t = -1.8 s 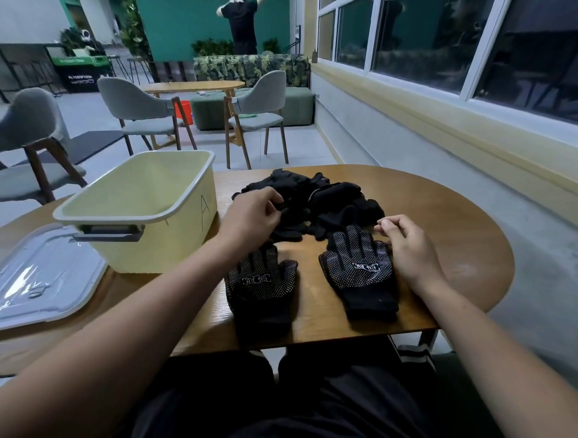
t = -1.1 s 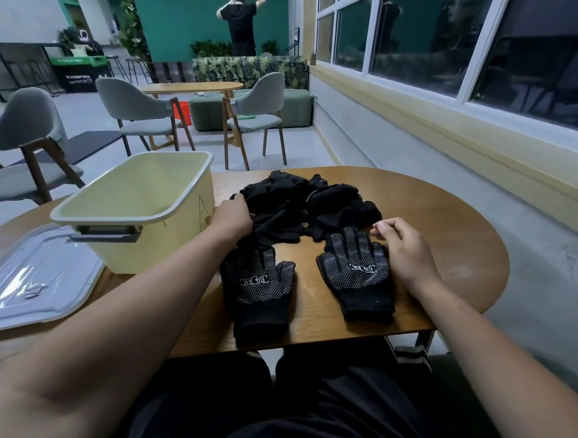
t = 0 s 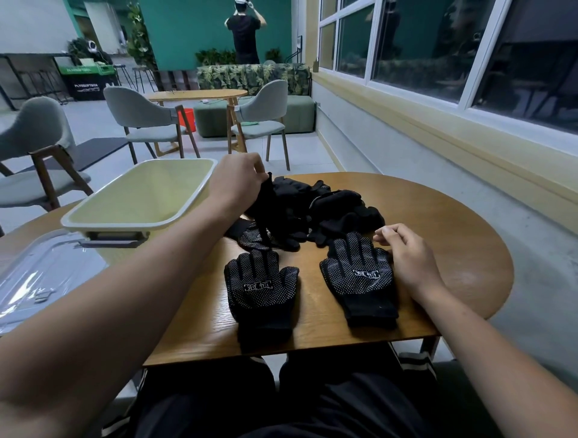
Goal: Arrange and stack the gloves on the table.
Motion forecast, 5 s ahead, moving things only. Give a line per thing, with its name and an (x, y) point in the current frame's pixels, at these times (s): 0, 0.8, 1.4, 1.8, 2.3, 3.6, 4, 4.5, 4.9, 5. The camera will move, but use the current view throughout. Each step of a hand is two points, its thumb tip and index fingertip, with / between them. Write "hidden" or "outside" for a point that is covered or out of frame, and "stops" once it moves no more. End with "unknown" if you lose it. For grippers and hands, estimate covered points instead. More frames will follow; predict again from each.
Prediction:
black dotted work glove: (263, 208) (342, 203) (374, 288) (364, 276) stops
black dotted work glove: (248, 235) (248, 235) (248, 235) (248, 235) (273, 232) (269, 202) (288, 241) (258, 218) (279, 277) (276, 277)
left hand: (266, 172)/(261, 172) (350, 162)/(343, 158) (398, 276)/(389, 268) (367, 261)/(365, 259) (244, 223)/(257, 215) (288, 172)/(276, 160) (297, 239)/(292, 229) (274, 188)/(269, 183) (292, 285)/(290, 275) (295, 302)/(293, 289)
right hand: (387, 227)/(376, 236) (393, 226)/(379, 237) stops

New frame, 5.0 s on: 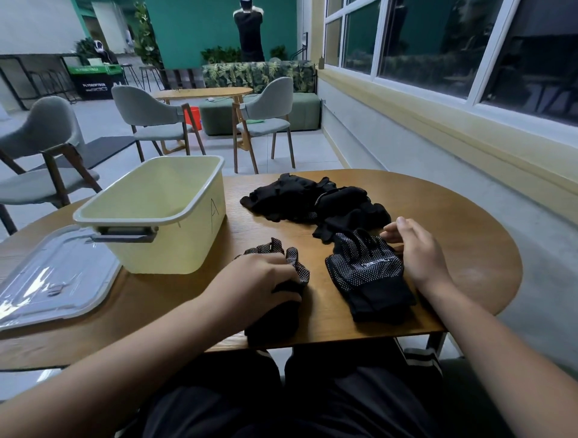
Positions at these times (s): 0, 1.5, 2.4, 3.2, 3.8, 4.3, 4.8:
black dotted work glove: (282, 271) (255, 278) stops
black dotted work glove: hidden (344, 217) (320, 186) (245, 248) (258, 204) (269, 222) (287, 226)
left hand: (301, 296)/(298, 284) (245, 258)/(249, 262) (246, 263)/(244, 257) (226, 252)/(225, 243) (250, 178)/(250, 176) (250, 199)/(261, 176) (273, 283)/(284, 248)
right hand: (402, 218)/(385, 233) (351, 231)/(340, 215) (320, 159)/(319, 164) (293, 217)/(279, 225) (295, 180)/(287, 207) (242, 234)/(212, 255) (321, 170)/(260, 203)

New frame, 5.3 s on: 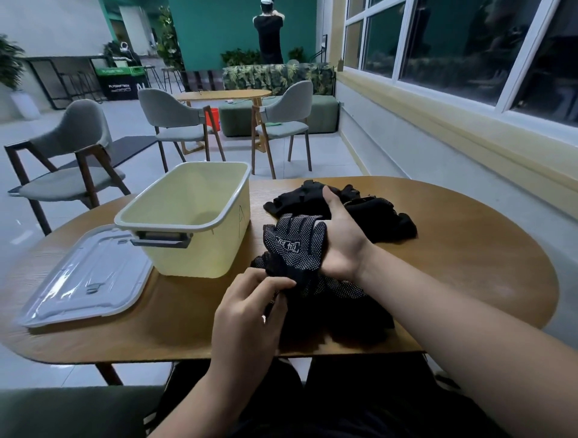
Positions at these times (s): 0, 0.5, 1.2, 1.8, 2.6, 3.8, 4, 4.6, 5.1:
black dotted work glove: (294, 253) (282, 267) (289, 289) (289, 289) (289, 289) (289, 289) (289, 289) (289, 289) hidden
black dotted work glove: hidden hidden (356, 230) (356, 230) (350, 235) (300, 212) (295, 214) (289, 209) (289, 245)
left hand: (280, 295)/(287, 282) (285, 303)/(286, 294) (277, 282)/(281, 282) (266, 278)/(270, 278) (263, 278)/(265, 282) (324, 192)/(306, 167) (300, 184)/(297, 174) (299, 192)/(300, 183) (300, 280)/(303, 272)
right hand: (318, 186)/(271, 222) (296, 191)/(266, 229) (359, 198)/(353, 193) (373, 214)/(373, 205) (335, 240)/(346, 239) (311, 162)/(303, 170) (302, 164)/(292, 170) (310, 165)/(263, 209) (304, 178)/(266, 219)

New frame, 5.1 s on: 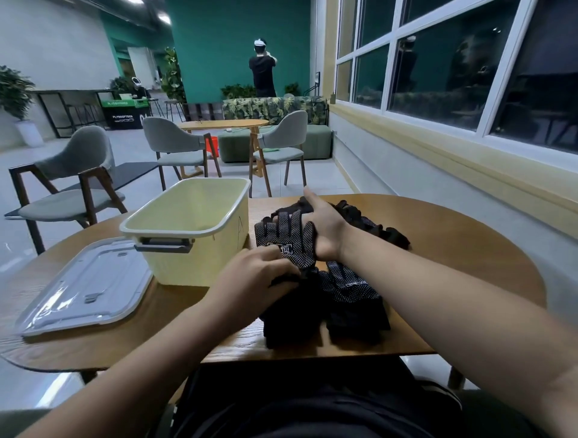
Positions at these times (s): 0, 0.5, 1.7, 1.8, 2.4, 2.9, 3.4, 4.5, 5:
black dotted work glove: (287, 251) (291, 278) (294, 290) stops
black dotted work glove: hidden hidden (351, 239) (351, 237) (357, 243) (357, 246) (358, 245) (300, 222) (299, 221)
left hand: (298, 282)/(300, 275) (303, 304)/(305, 299) (270, 285)/(275, 285) (270, 284)/(275, 284) (270, 285)/(276, 286) (270, 284)/(275, 288) (270, 284)/(275, 286) (307, 188)/(300, 187) (299, 181)/(300, 188)
right hand: (301, 188)/(265, 227) (299, 199)/(285, 228) (356, 251)/(347, 243) (353, 247)/(346, 238) (352, 236)/(345, 239) (359, 253)/(350, 248) (348, 246)/(355, 239) (302, 175)/(305, 167) (328, 173)/(316, 211)

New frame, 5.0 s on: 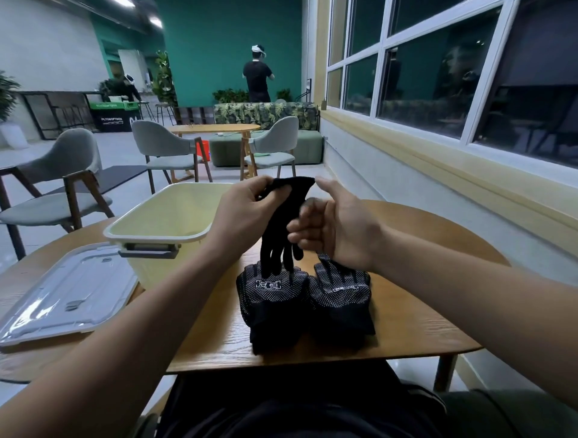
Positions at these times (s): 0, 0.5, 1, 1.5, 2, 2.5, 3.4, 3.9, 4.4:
black dotted work glove: (284, 226) (342, 231) (345, 279) (343, 295) stops
black dotted work glove: (340, 241) (340, 241) (340, 241) (340, 241) (343, 237) (343, 237) (301, 230) (277, 222) (276, 259)
left hand: (285, 186)/(287, 193) (333, 238)/(336, 230) (340, 313)/(342, 308) (342, 303)/(338, 302) (317, 276)/(319, 276) (314, 271)/(316, 271) (296, 197)/(294, 182) (284, 200)/(284, 192) (284, 291)/(290, 285)
right hand: (314, 179)/(302, 216) (346, 181)/(297, 218) (355, 199)/(326, 230) (367, 256)/(343, 247) (367, 260)/(354, 256) (359, 257)/(352, 255) (309, 190)/(310, 190) (299, 181)/(261, 238) (292, 195)/(260, 233)

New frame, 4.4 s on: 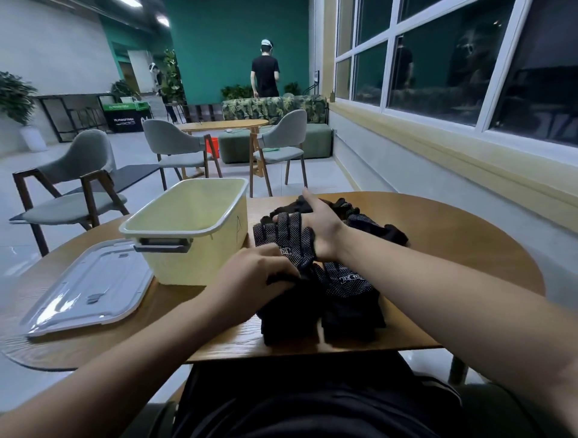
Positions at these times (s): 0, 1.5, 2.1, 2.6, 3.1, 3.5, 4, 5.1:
black dotted work glove: (285, 251) (294, 283) stops
black dotted work glove: (381, 232) (383, 234) (394, 221) (329, 215) (317, 226) (334, 205) (352, 248) (353, 286)
left hand: (294, 284)/(300, 277) (306, 257)/(306, 259) (319, 228)/(324, 219) (347, 190)/(325, 174) (313, 201)/(317, 197) (339, 196)/(335, 195) (357, 277)/(357, 266) (331, 265)/(331, 266)
right hand: (301, 188)/(270, 227) (391, 235)/(393, 235) (374, 190)/(381, 178) (325, 174)/(329, 168) (339, 178)/(332, 190) (347, 178)/(305, 222) (360, 188)/(317, 223) (360, 243)/(358, 240)

